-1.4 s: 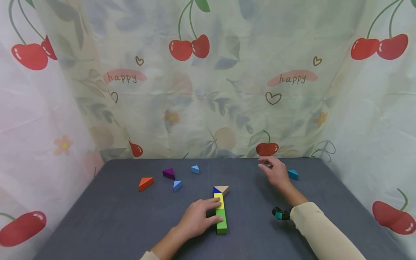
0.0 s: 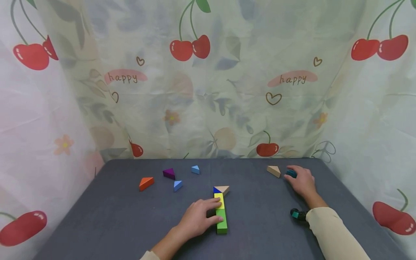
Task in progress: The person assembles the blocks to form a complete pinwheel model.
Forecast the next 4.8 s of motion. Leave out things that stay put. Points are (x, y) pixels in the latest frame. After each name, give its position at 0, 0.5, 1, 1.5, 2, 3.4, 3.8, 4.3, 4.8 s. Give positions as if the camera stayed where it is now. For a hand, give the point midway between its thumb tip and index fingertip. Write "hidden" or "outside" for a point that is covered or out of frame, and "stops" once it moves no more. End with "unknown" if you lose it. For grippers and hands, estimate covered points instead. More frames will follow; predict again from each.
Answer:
teal triangular block: (292, 173) (293, 174) (292, 174) (291, 175) (292, 177) (274, 170) (264, 166) (252, 166) (239, 172)
right hand: (283, 169) (287, 170) (289, 171) (290, 173) (290, 175) (273, 167) (263, 165) (250, 164) (239, 170)

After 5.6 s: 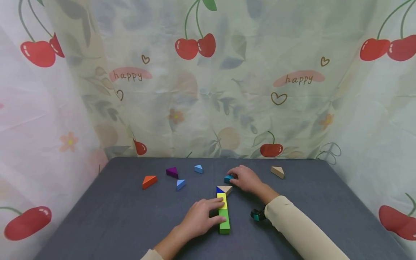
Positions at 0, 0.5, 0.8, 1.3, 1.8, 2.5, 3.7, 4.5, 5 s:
teal triangular block: (229, 178) (227, 179) (228, 179) (228, 179) (229, 178) (228, 179) (226, 181) (221, 183) (221, 183)

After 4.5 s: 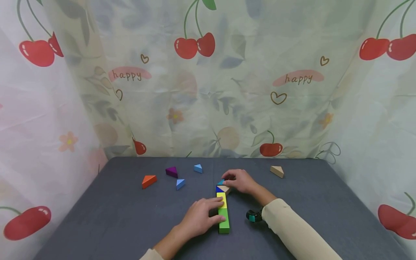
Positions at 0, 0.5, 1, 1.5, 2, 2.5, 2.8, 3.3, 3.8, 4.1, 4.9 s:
right hand: (222, 179) (222, 179) (222, 179) (228, 173) (241, 172) (256, 171) (264, 169) (268, 166) (271, 167) (272, 168) (275, 170)

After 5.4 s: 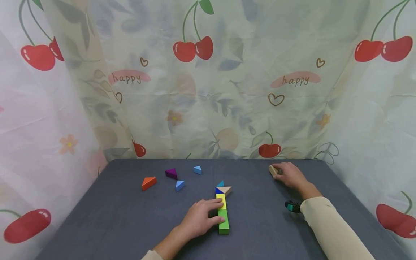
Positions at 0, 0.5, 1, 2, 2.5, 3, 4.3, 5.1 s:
natural wood triangular block: (273, 171) (263, 165) (253, 161) (232, 163) (223, 168) (220, 171) (219, 175) (218, 178)
right hand: (271, 169) (261, 164) (250, 160) (230, 163) (222, 167) (218, 171) (219, 172) (219, 177)

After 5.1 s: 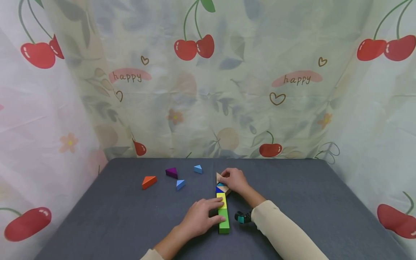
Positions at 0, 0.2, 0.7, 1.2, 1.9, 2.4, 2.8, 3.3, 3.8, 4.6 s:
right hand: (219, 176) (219, 176) (219, 177) (219, 176) (220, 176) (223, 175) (227, 175) (231, 184) (230, 195) (224, 200)

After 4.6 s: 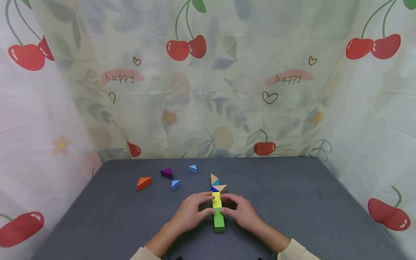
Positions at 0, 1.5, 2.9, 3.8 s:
light blue triangular block: (193, 169) (192, 169) (197, 174) (199, 177)
left hand: (216, 201) (196, 167) (198, 172) (202, 176)

